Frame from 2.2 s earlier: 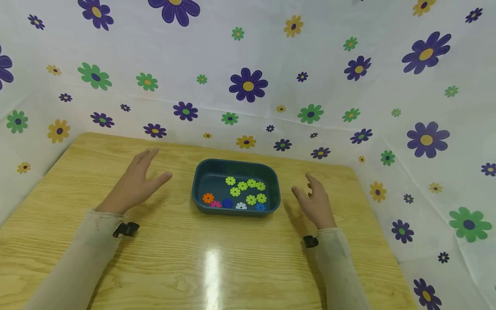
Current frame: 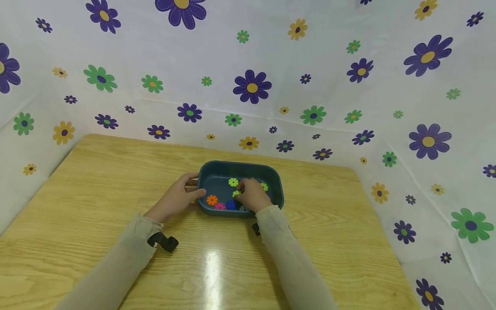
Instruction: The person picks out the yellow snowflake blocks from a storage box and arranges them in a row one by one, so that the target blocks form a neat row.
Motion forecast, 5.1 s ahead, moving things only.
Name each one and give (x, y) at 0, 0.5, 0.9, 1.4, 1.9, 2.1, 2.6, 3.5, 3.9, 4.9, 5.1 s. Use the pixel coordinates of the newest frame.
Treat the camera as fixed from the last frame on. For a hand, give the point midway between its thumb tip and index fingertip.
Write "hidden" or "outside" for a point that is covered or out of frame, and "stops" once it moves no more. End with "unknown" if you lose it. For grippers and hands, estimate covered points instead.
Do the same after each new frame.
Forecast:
yellow snowflake block: (236, 195) (234, 196) (234, 193) (252, 180) (290, 185) (289, 193) (287, 199) stops
right hand: (237, 193) (235, 194) (237, 187) (256, 177) (292, 182) (292, 188) (288, 193) (297, 190) (297, 187) (265, 172) (254, 180)

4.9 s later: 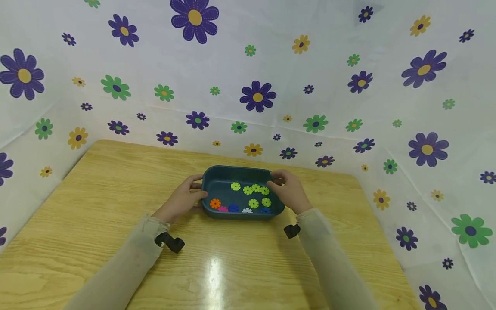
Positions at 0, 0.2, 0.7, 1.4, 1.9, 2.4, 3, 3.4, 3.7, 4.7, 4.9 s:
yellow snowflake block: (253, 203) (253, 203) (253, 203) (248, 203) (245, 205) (245, 202) (274, 186) (304, 194) (304, 203) (297, 206) (298, 206)
right hand: (269, 178) (258, 185) (249, 198) (247, 200) (246, 199) (247, 196) (277, 181) (304, 188) (305, 197) stops

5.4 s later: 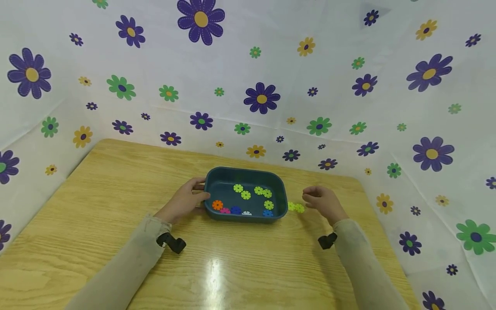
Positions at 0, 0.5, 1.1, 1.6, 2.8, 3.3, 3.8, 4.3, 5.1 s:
yellow snowflake block: (246, 195) (246, 195) (246, 195) (246, 195) (241, 199) (241, 198) (249, 192) (300, 190) (309, 208)
right hand: (303, 192) (286, 184) (257, 184) (247, 189) (243, 197) (243, 194) (251, 187) (301, 185) (309, 203)

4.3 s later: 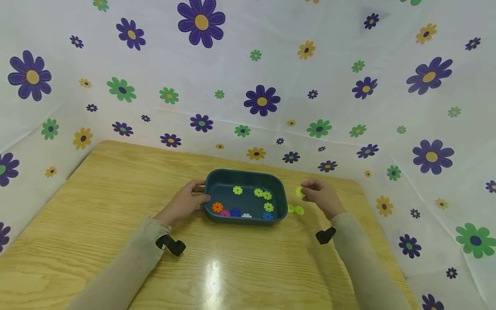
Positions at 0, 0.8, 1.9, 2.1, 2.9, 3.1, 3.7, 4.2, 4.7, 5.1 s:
yellow snowflake block: (300, 192) (309, 210) stops
yellow snowflake block: (268, 207) (268, 207) (268, 207) (268, 207) (268, 207) (268, 207) (256, 204) (252, 202) (249, 203) (247, 204)
right hand: (300, 187) (309, 205) (314, 201) (312, 196) (275, 184) (264, 187) (253, 194) (252, 199) (248, 201) (247, 202)

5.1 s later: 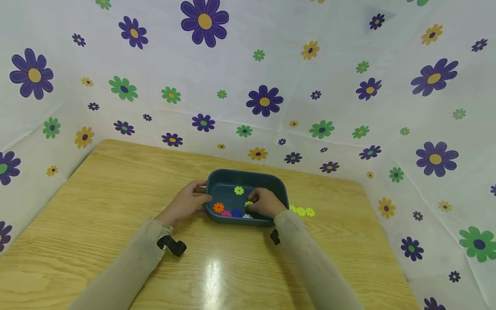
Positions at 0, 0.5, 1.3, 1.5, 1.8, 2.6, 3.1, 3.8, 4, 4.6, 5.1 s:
yellow snowflake block: (249, 204) (248, 203) (248, 199) (252, 197) (275, 197) (320, 212) stops
right hand: (248, 203) (247, 203) (251, 195) (255, 192) (277, 191) (320, 206) (318, 208) (310, 194) (299, 189) (259, 186) (250, 192)

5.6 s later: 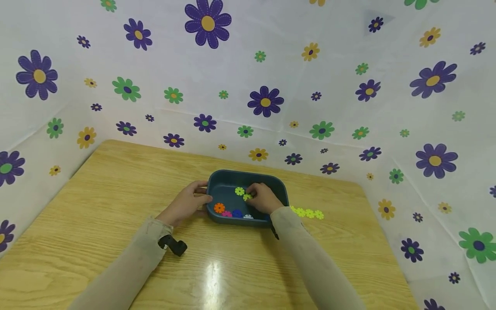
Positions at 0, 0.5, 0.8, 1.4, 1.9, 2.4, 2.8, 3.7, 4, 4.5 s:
yellow snowflake block: (247, 197) (247, 199) (246, 200) (247, 202) (275, 191) (318, 199) (331, 213) stops
right hand: (248, 196) (248, 198) (246, 199) (249, 198) (276, 187) (318, 194) (330, 208) (328, 212) (328, 210) (321, 197)

